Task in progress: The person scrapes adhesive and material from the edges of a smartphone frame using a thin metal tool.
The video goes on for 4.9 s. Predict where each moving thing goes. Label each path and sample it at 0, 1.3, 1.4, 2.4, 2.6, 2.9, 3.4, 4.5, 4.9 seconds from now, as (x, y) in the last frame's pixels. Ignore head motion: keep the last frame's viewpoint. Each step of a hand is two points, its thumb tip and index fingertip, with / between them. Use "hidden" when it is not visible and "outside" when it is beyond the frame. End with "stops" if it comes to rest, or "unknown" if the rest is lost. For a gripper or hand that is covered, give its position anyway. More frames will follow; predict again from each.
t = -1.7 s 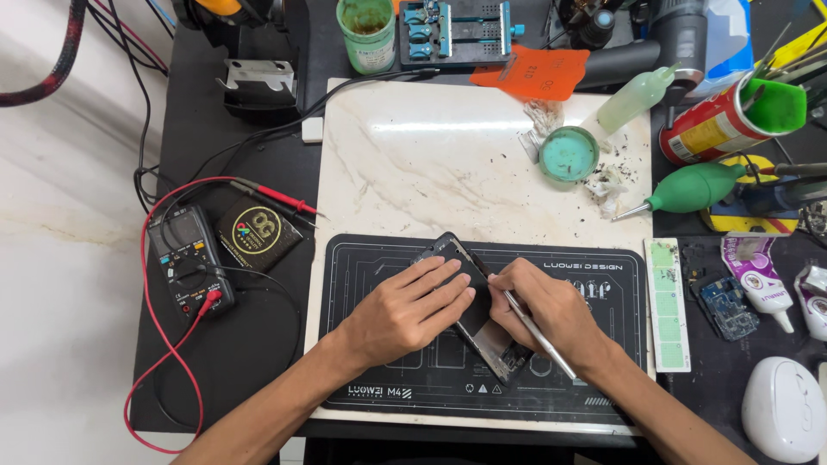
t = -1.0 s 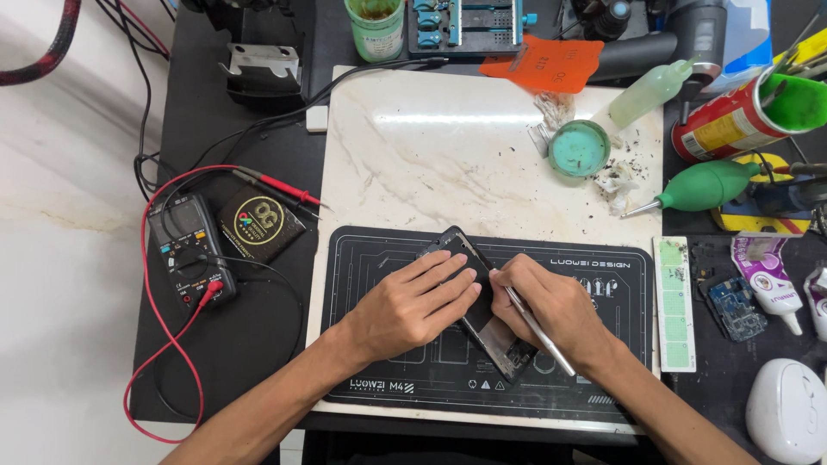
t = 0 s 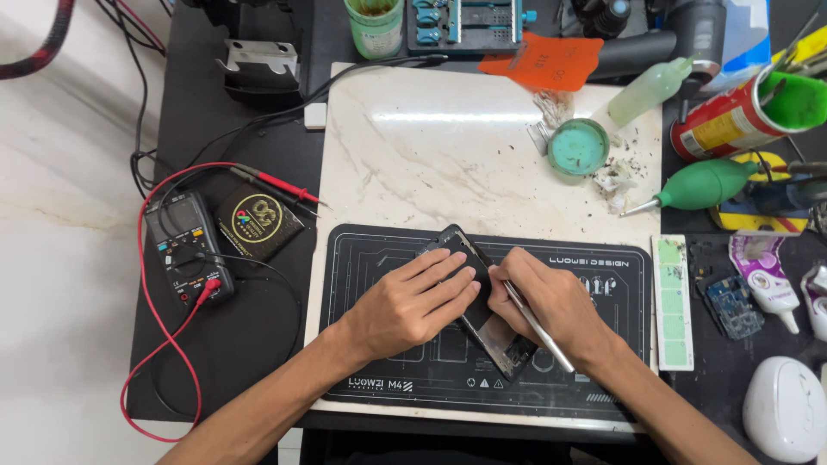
black smartphone frame: (481, 302) (478, 305) (477, 304) (479, 304) (478, 306) (478, 306) (477, 304) (488, 331) (491, 338)
thin silver metal scraper tool: (530, 315) (518, 301) (523, 308) (512, 296) (516, 300) (515, 297) (518, 294) (522, 276) (525, 277)
left hand: (456, 300)/(473, 284) (454, 300)/(470, 287) (454, 300)/(470, 287) (453, 301)/(467, 288) (453, 300)/(467, 287) (453, 301)/(468, 288) (452, 302)/(466, 289) (462, 333)/(483, 315) (467, 334)/(487, 318)
right hand: (490, 285)/(502, 276) (483, 280)/(492, 266) (483, 281)/(496, 269) (479, 275)/(484, 260) (478, 273)/(487, 261) (478, 272)/(483, 260) (477, 273)/(481, 259) (480, 255)/(482, 246) (490, 253)/(499, 248)

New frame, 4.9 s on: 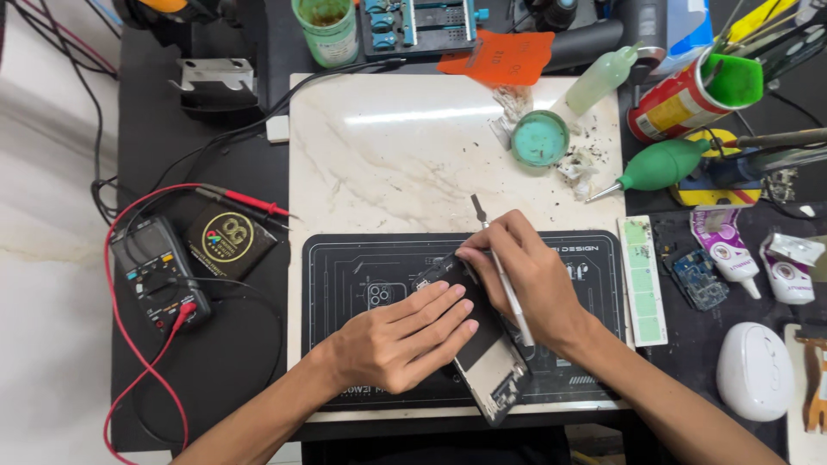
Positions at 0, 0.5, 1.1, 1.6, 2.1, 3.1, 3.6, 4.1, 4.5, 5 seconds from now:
black smartphone frame: (474, 337) (474, 353) (471, 358) (471, 358) (467, 345) (450, 282) (444, 283) (438, 281) (444, 317) (464, 339)
thin silver metal scraper tool: (503, 274) (525, 263) (540, 253) (585, 234) (620, 203) (562, 333) (559, 349) (534, 327) (511, 338) (537, 366)
left hand: (450, 336)/(469, 318) (457, 339)/(475, 324) (459, 342)/(478, 330) (456, 337)/(476, 323) (448, 326)/(474, 313) (432, 297)/(446, 277) (430, 296)/(442, 277) (431, 297)/(444, 278) (431, 329)/(451, 309) (447, 347)/(468, 327)
right hand: (467, 253)/(475, 247) (483, 247)/(486, 252) (499, 233)/(498, 252) (550, 200)/(552, 215) (574, 168)/(597, 184) (525, 311)/(525, 299) (522, 331)/(532, 318) (502, 313)/(508, 300) (479, 325)/(486, 312) (502, 348)/(506, 329)

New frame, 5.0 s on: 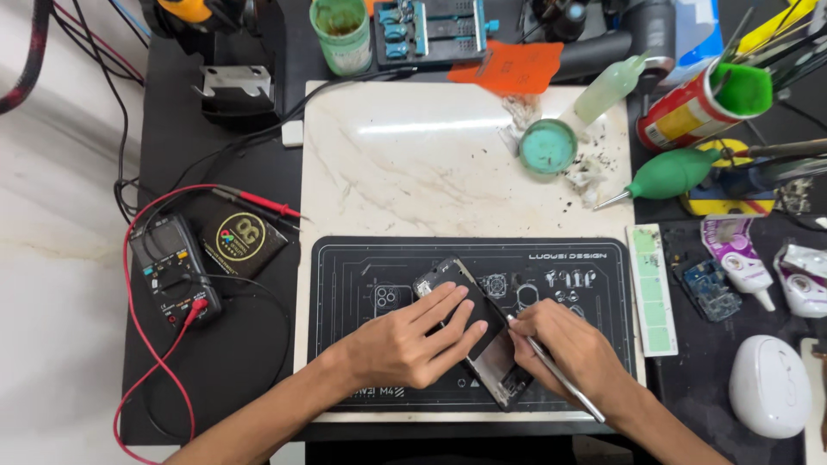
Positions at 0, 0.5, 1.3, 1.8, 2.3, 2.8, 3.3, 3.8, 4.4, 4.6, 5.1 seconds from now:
thin silver metal scraper tool: (548, 363) (527, 321) (534, 326) (538, 327) (529, 313) (527, 310) (530, 305) (537, 282) (501, 252) (500, 253) (553, 227)
left hand: (456, 338)/(479, 319) (465, 327)/(485, 314) (465, 328)/(479, 316) (466, 328)/(480, 317) (465, 329)/(479, 318) (459, 330)/(471, 320) (459, 335)/(470, 324) stops
right hand: (512, 342)/(517, 323) (497, 303)/(502, 284) (496, 304)/(503, 291) (497, 300)/(504, 287) (493, 299)/(500, 284) (495, 300)/(498, 282) (499, 299)/(500, 282) (497, 276)/(490, 253) (467, 259)/(471, 245) (469, 256)/(472, 243) (516, 216)/(534, 216)

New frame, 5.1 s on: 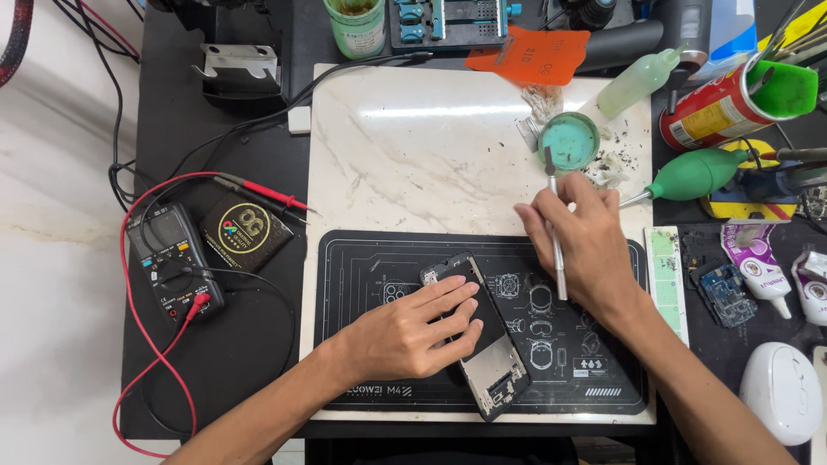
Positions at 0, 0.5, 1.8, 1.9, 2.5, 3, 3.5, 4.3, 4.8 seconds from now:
black smartphone frame: (476, 335) (477, 325) (444, 304) (447, 306) (430, 299) (452, 324) (450, 321) (424, 297) (426, 303)
thin silver metal scraper tool: (556, 226) (522, 254) (567, 266) (538, 286) (547, 308) (542, 336) (533, 334) stops
left hand: (458, 335)/(470, 324) (463, 334)/(482, 321) (460, 320)/(436, 285) (458, 324)/(450, 278) (479, 323)/(437, 248) (489, 346)/(462, 288) (482, 350)/(453, 289) (460, 316)/(439, 251) (466, 326)/(434, 262)
right hand: (518, 215)/(536, 215) (469, 266)/(477, 255) (547, 265)/(531, 229) (513, 295)/(503, 255) (515, 300)/(505, 268) (510, 311)/(517, 298) (504, 313)/(510, 295) (503, 316)/(511, 299) (503, 316)/(513, 303)

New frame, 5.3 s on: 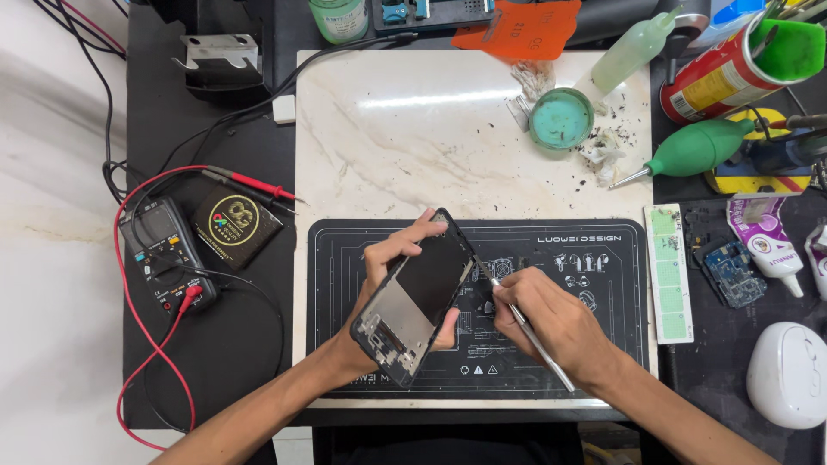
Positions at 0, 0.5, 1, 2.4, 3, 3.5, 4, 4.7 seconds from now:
black smartphone frame: (415, 296) (408, 290) (410, 289) (402, 282) stops
thin silver metal scraper tool: (525, 324) (527, 323) (522, 321) (519, 316) (516, 312) (514, 310) (515, 308) (515, 317)
left hand: (457, 319)/(420, 253) (448, 310)/(427, 247) (450, 310)/(418, 244) (443, 302)/(404, 239) stops

